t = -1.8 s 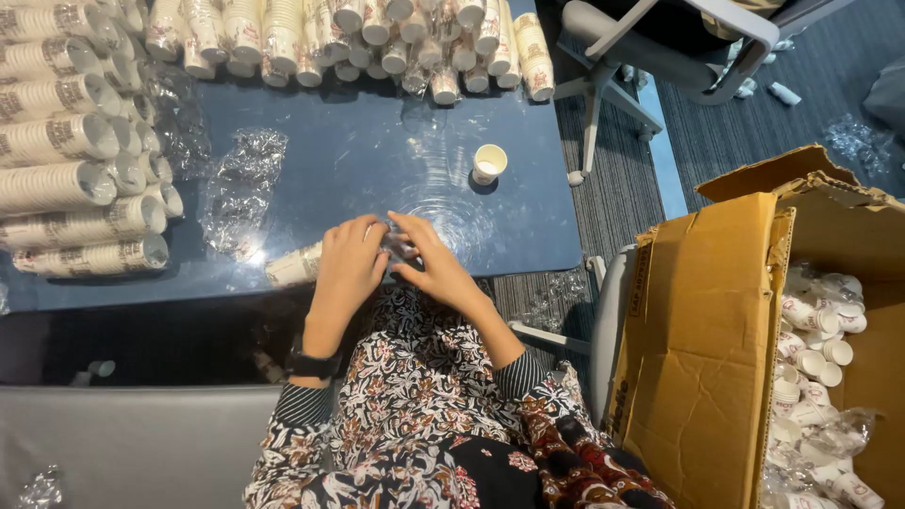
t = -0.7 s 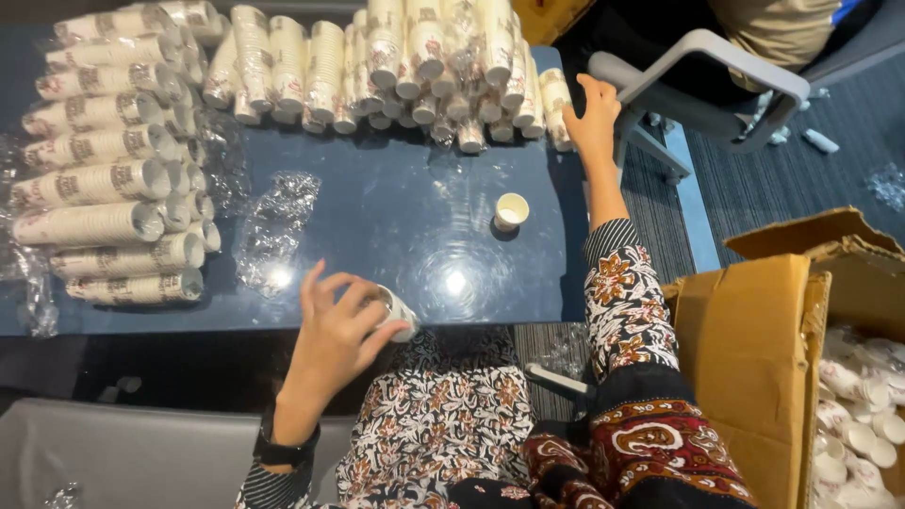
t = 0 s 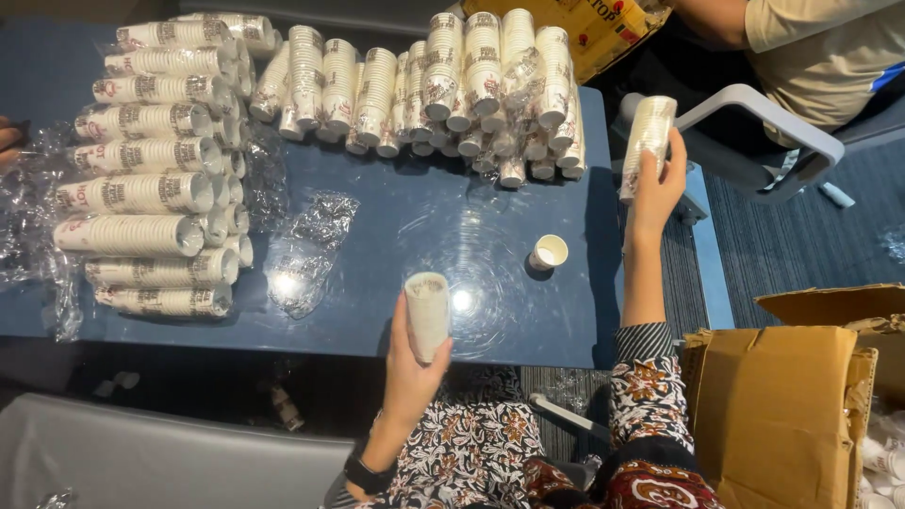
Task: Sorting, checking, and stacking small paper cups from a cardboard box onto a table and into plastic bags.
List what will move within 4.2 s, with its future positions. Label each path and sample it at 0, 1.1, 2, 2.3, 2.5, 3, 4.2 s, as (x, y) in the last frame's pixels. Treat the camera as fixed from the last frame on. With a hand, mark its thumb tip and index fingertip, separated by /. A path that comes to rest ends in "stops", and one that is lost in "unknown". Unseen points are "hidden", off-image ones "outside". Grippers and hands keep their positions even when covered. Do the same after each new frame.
plastic-wrapped stack of paper cups: (427, 314) (275, 60) (277, 153) (277, 153) (277, 153) (277, 153) hidden
plastic-wrapped stack of paper cups: (646, 146) (390, 44) (377, 119) (377, 119) hidden hidden hidden
white paper cup: (547, 254) (547, 254) (547, 254) (518, 298) (489, 338) (469, 322) (435, 307)
white paper cup: hidden hidden hidden hidden hidden (528, 309) (428, 301)
left hand: (450, 342)/(399, 293) (279, 63)/(284, 41) (342, 186)/(335, 156) (439, 350)/(425, 308) (501, 358)/(487, 302) (488, 330)/(474, 291) (439, 315)/(427, 313)
right hand: (646, 152)/(669, 128) (393, 74)/(391, 34) (547, 271)/(547, 242) (524, 318)/(520, 310) (501, 347)/(489, 339) (555, 316)/(536, 311) (505, 386)/(517, 344)

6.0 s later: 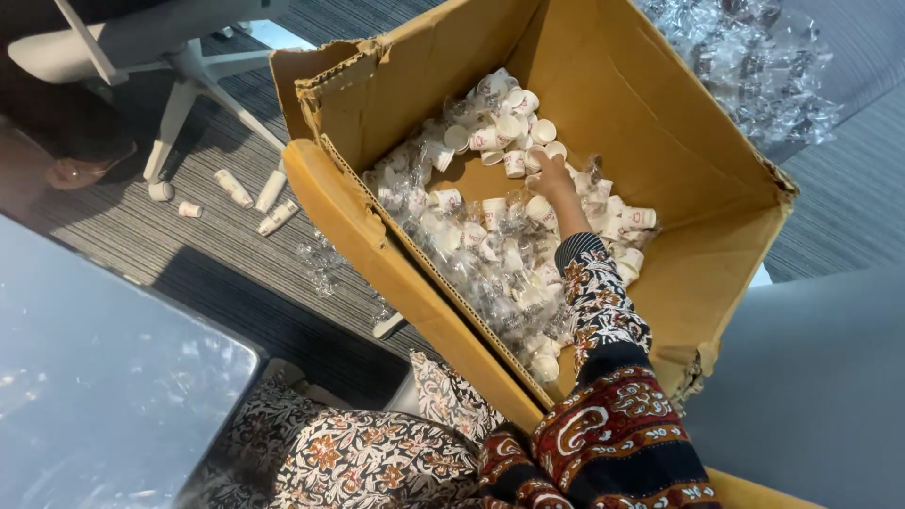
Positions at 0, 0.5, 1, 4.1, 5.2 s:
small handful of paper cups: (544, 156) (537, 165) (551, 79) hidden hidden
bunch of paper cups and plastic wrap: hidden hidden hidden (484, 124) (457, 136)
right hand: (529, 183)/(534, 149) (539, 185)/(528, 168) (551, 75)/(546, 61) (524, 94)/(521, 97) (472, 115)/(475, 120)

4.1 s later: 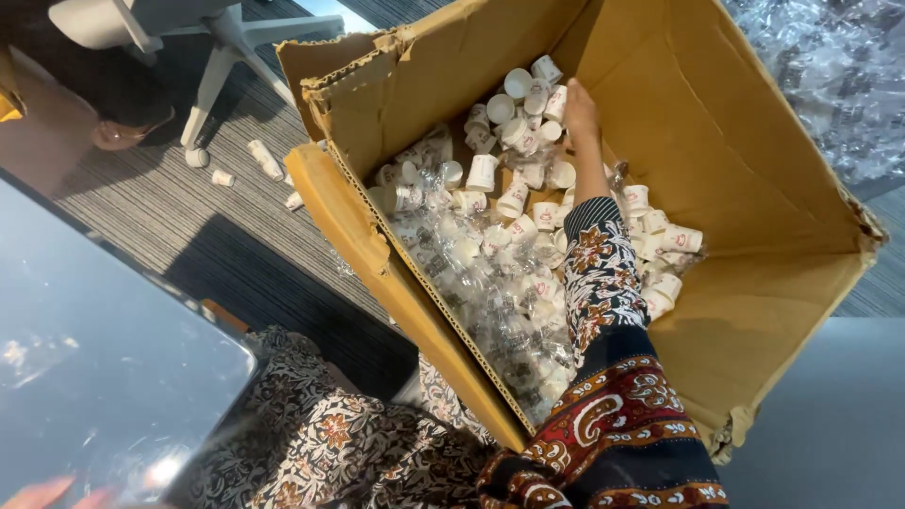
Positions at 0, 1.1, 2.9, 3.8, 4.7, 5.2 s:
large cardboard box: (580, 212) (580, 212) (580, 212) (580, 212) (554, 279) (566, 357)
bunch of paper cups and plastic wrap: (526, 110) (484, 125) (140, 163) (37, 193) stops
right hand: (573, 83)/(569, 86) (514, 100)/(516, 105) (113, 159)/(80, 152) (226, 251)/(212, 244) (465, 353)/(479, 313) (456, 499)/(455, 461)

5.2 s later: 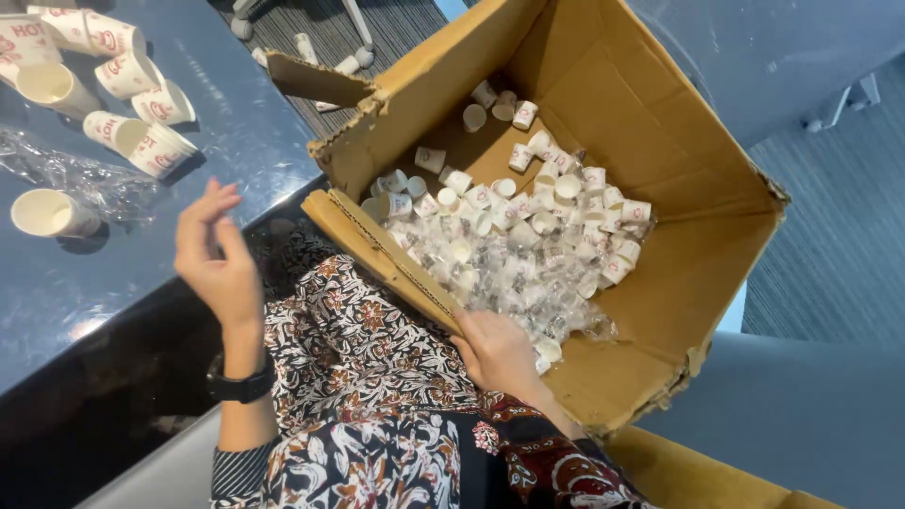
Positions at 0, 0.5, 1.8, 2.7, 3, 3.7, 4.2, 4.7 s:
white paper cup: (54, 215) (54, 215) (54, 215) (54, 215) (54, 215) outside (17, 235) outside
large cardboard box: (552, 219) (546, 200) (457, 178) stops
white paper cup with red print: (161, 151) (161, 151) (161, 151) (151, 199) (138, 201) (127, 164) (114, 149) (97, 156)
left hand: (217, 220)/(230, 202) (222, 279)/(223, 259) (94, 312)/(76, 294) (148, 211)/(64, 193) (138, 202)/(75, 180) (56, 216)/outside (97, 215)/(19, 208) (133, 227)/outside
right hand: (456, 338)/(457, 308) (493, 351)/(473, 296) (188, 179)/(195, 183) (132, 186)/(130, 178) (126, 193)/(111, 184) (130, 188)/(141, 172) (120, 168)/(132, 160) (113, 161)/(121, 153)

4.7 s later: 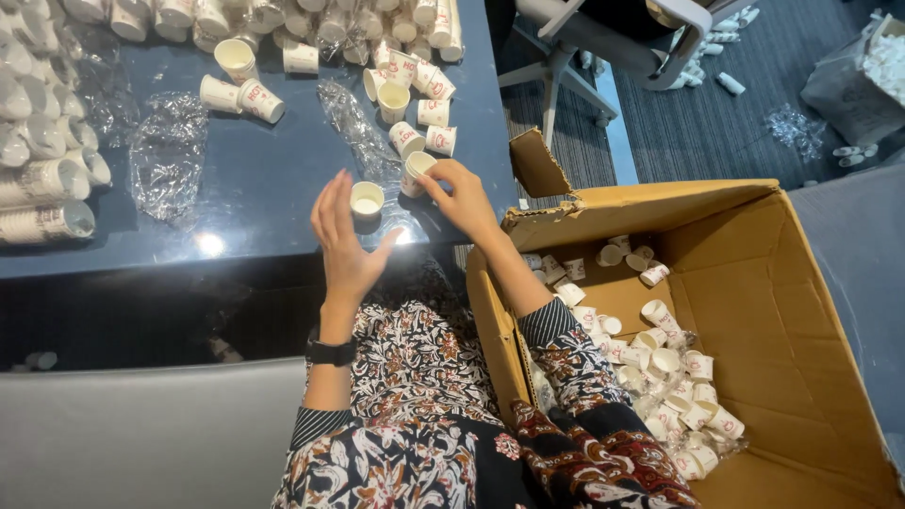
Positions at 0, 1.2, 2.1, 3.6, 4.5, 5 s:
white paper cup: (366, 201) (366, 201) (379, 206) (388, 195) hidden hidden
white paper cup with red print: (417, 174) (457, 189) stops
white paper cup with red print: (406, 139) (414, 147) (380, 191) hidden hidden hidden
white paper cup with red print: (300, 58) (300, 58) (300, 58) (300, 58) (408, 153) (449, 135)
left hand: (405, 228)/(345, 173) (368, 177)/(357, 148) (394, 220)/(369, 175) (287, 70)/(277, 52) (396, 181)/(397, 172) (398, 196)/(397, 184)
right hand: (421, 181)/(425, 178) (432, 157)/(426, 143) (388, 185)/(376, 163) (387, 209)/(390, 203) (401, 190)/(413, 125) (435, 150)/(452, 128)

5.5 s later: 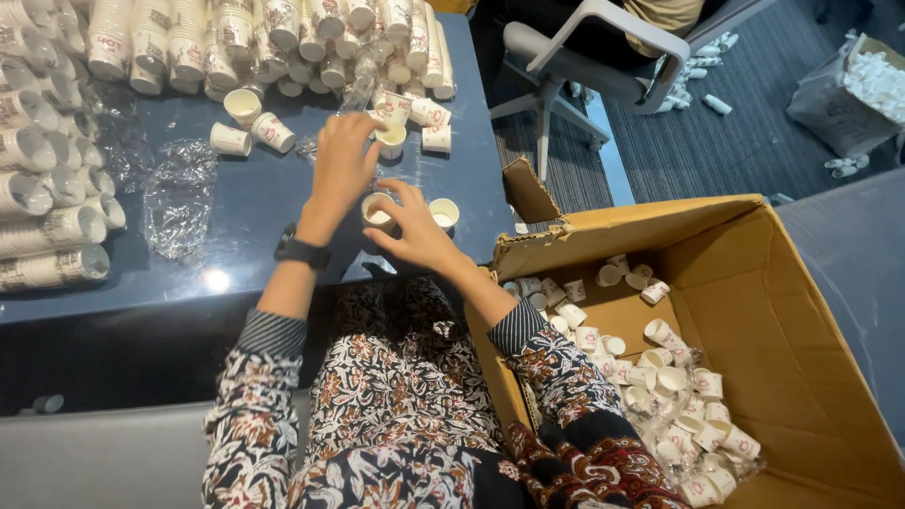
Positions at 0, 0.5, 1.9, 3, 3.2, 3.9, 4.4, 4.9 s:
white paper cup: (378, 213) (376, 224) (376, 224) (376, 224) (376, 224) (358, 220) (363, 223) (368, 227)
white paper cup with red print: (392, 140) (392, 140) (398, 170) (395, 194) (376, 180) (358, 206) hidden hidden
white paper cup with red print: (231, 140) (231, 140) (231, 140) (231, 140) (231, 140) (200, 142) (368, 196) (366, 215)
left hand: (379, 146)/(380, 127) (383, 131)/(380, 122) (387, 193)/(384, 184) (397, 213)/(396, 204) (383, 210)/(382, 198) (214, 134)/(174, 122) (372, 223)/(375, 209) (367, 136)/(356, 131)
right hand: (370, 232)/(375, 213) (406, 187)/(407, 180) (392, 200)/(418, 167) (387, 212)/(401, 168) (381, 212)/(397, 156) (362, 230)/(363, 189) (371, 233)/(378, 164) (380, 246)/(362, 191)

